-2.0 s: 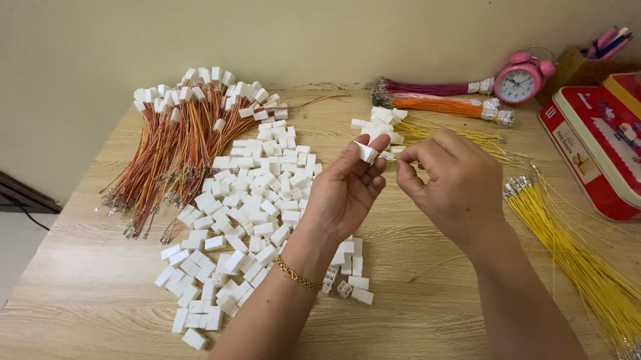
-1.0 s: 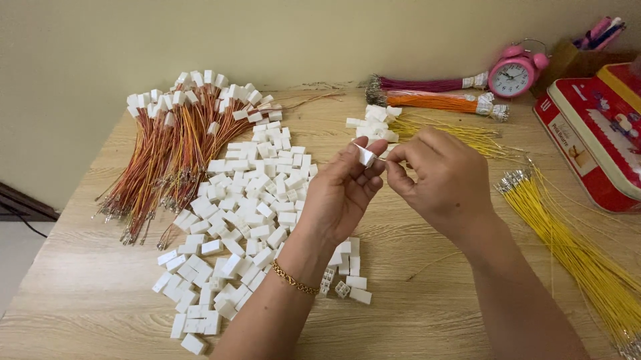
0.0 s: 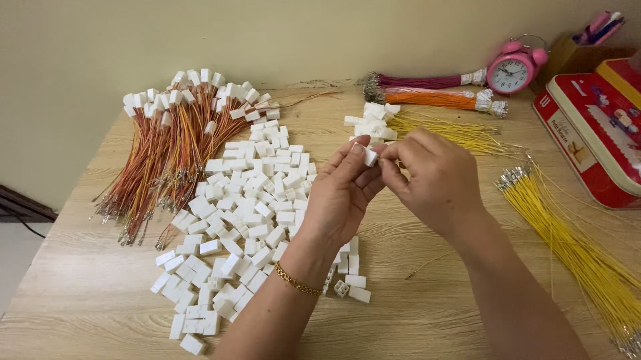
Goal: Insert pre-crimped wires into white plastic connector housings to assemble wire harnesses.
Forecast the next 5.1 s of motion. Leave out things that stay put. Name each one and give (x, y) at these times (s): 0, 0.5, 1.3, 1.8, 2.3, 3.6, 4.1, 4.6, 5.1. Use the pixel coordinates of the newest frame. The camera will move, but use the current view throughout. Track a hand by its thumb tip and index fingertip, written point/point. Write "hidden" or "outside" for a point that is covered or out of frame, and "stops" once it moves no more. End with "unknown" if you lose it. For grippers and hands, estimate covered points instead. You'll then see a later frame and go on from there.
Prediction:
white plastic connector housing: (368, 156) (363, 152) (364, 156) (370, 127) hidden hidden hidden hidden hidden
white plastic connector housing: hidden hidden hidden hidden hidden hidden hidden (358, 133) (377, 145)
yellow crimped wire: hidden hidden hidden hidden hidden (426, 136) (409, 148) (415, 144) (415, 147)
left hand: (355, 150)/(363, 140) (349, 147)/(360, 140) (350, 149)/(357, 142) (368, 119)/(366, 111) (370, 125)/(362, 103) (336, 185)/(338, 176) (330, 186)/(326, 176) (352, 128)/(359, 119) (369, 152)/(373, 122)
right hand: (387, 154)/(391, 164) (379, 150)/(382, 150) (378, 155)/(379, 157) (409, 128)/(406, 133) (453, 132)/(455, 127) (434, 137)/(432, 139) (417, 154)/(415, 152) (422, 150)/(418, 146) (423, 153)/(421, 149)

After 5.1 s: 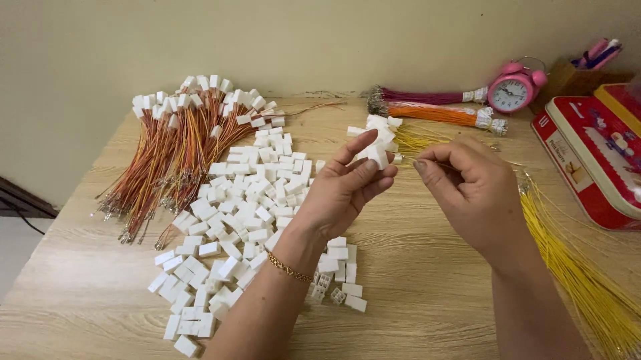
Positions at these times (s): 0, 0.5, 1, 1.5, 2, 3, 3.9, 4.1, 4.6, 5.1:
white plastic connector housing: (378, 156) (377, 160) (379, 168) (382, 174) (386, 177) (382, 174) hidden hidden hidden hidden
yellow crimped wire: (413, 159) (407, 166) (413, 172) (408, 178) (403, 179) (411, 176) hidden hidden hidden hidden
left hand: (369, 162)/(374, 134) (376, 170)/(380, 140) (366, 166)/(377, 153) (369, 168)/(378, 153) (372, 170)/(380, 159) (369, 167)/(371, 160) (395, 107)/(390, 105) (387, 114)/(381, 104) (350, 206)/(344, 194) (349, 226)/(342, 211)
right hand: (421, 165)/(419, 161) (417, 171)/(414, 164) (426, 180)/(428, 175) (420, 179)/(423, 180) (411, 182)/(413, 180) (398, 174)/(399, 181) (536, 147)/(539, 147) (557, 185)/(559, 187) (543, 187)/(546, 188) (507, 129)/(512, 127)

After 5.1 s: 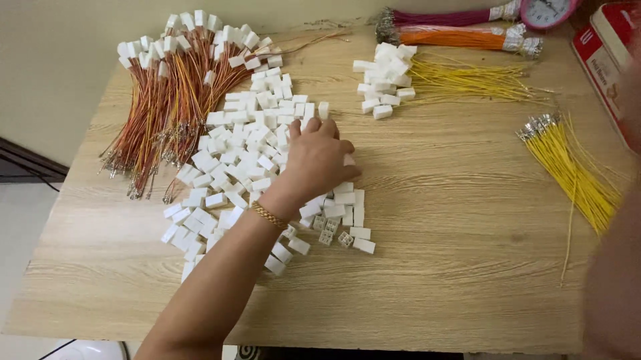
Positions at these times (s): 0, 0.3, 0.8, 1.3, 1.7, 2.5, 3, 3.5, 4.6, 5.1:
white plastic connector housing: hidden hidden (360, 81) (360, 85) (359, 88) (370, 94) (378, 99) (374, 99) (414, 77) (426, 69)
yellow crimped wire: hidden hidden (432, 86) (393, 92) (389, 97) (395, 97) (392, 98) (401, 103) (452, 81) (464, 75)
left hand: (355, 169)/(348, 153) (348, 163)/(350, 155) (344, 78)/(356, 61) (342, 82)/(350, 63) (341, 82)/(351, 67) (351, 88)/(361, 73) (359, 93)/(369, 80) (357, 93)/(362, 80) (401, 69)/(404, 60) (412, 62)/(414, 50)
right hand: (550, 31)/(557, 28) (430, 59)/(439, 70) (410, 94)/(409, 89) (404, 101)/(404, 94) (402, 101)/(402, 94) (408, 93)/(410, 95) (400, 95)/(402, 101) (391, 97)/(397, 106) (443, 80)/(445, 77) (454, 65)/(458, 68)

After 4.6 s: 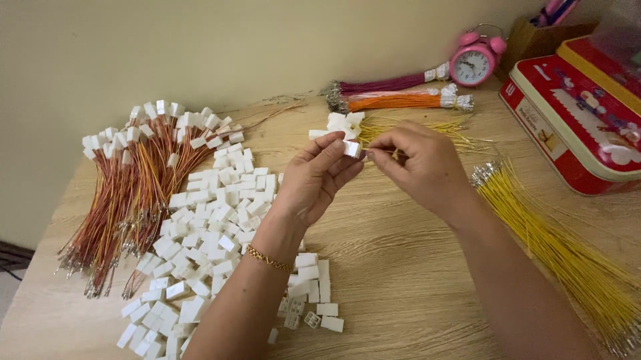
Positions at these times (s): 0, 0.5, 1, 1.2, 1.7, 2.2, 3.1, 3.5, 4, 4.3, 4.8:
white plastic connector housing: (351, 149) (359, 142) (352, 102) (341, 100) (384, 35) hidden hidden hidden hidden hidden hidden
yellow crimped wire: (381, 151) (390, 145) (395, 103) (390, 100) (417, 19) hidden hidden hidden hidden hidden hidden
white plastic connector housing: hidden hidden hidden hidden hidden hidden hidden (331, 172) (300, 172) (304, 174) (317, 180)
yellow crimped wire: hidden hidden hidden hidden hidden hidden hidden (571, 89) (329, 181) (330, 181) (335, 187)
left hand: (338, 144)/(340, 135) (345, 137)/(346, 128) (346, 99)/(342, 99) (334, 99)/(332, 98) (375, 39)/(372, 39) (304, 154)/(305, 142) (332, 181)/(334, 166) (314, 178)/(328, 153) (284, 173)/(294, 156) (289, 172)/(302, 160) (302, 177)/(312, 165)
right hand: (371, 153)/(373, 150) (377, 140)/(382, 142) (508, 169)/(519, 174) (502, 165)/(512, 167) (507, 168)/(515, 177) (532, 144)/(534, 123) (635, 41)/(636, 44) (586, 103)/(586, 96) (343, 185)/(340, 180) (344, 184)/(345, 182) (347, 185)/(349, 189)

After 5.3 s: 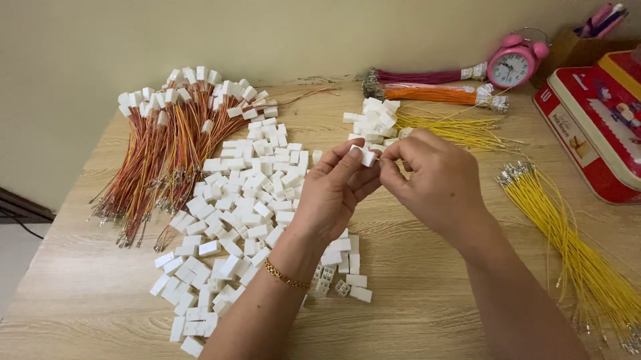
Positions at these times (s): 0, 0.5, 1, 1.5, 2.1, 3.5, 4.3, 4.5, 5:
yellow crimped wire: (381, 160) (394, 159) (392, 160) (397, 158) (395, 158) hidden hidden hidden hidden
white plastic connector housing: hidden hidden hidden hidden hidden hidden hidden (355, 156) (372, 144)
left hand: (353, 153)/(362, 143) (351, 153)/(355, 144) (349, 154)/(353, 146) (347, 150)/(353, 141) (350, 150)/(356, 142) (338, 200)/(328, 191) (338, 198)/(342, 184) (357, 172)/(361, 146) (357, 137)/(368, 126)
right hand: (388, 161)/(390, 163) (380, 158)/(386, 167) (380, 157)/(384, 165) (379, 159)/(382, 162) (377, 157)/(384, 163) (576, 167)/(578, 160) (540, 180)/(545, 184) (576, 157)/(574, 156) outside

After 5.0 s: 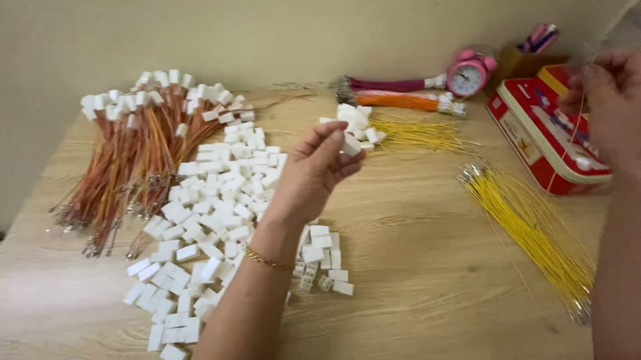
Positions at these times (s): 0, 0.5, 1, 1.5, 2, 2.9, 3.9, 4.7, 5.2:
white plastic connector housing: (350, 144) (339, 141) (336, 144) (343, 148) stops
yellow crimped wire: (580, 112) (397, 136) (399, 145) (393, 150) (386, 155) (383, 156) stops
left hand: (336, 137)/(345, 128) (324, 140)/(335, 125) (322, 142)/(334, 127) (329, 145)/(341, 130) (333, 148)/(343, 133) (327, 144)/(338, 130) stops
right hand: (608, 65)/(592, 65) (383, 139)/(383, 136) (387, 148)/(386, 141) (384, 150)/(386, 147) (376, 153)/(377, 157) (367, 154)/(368, 157) (366, 151)/(369, 155) (368, 152)/(370, 154) (366, 150)/(367, 149)

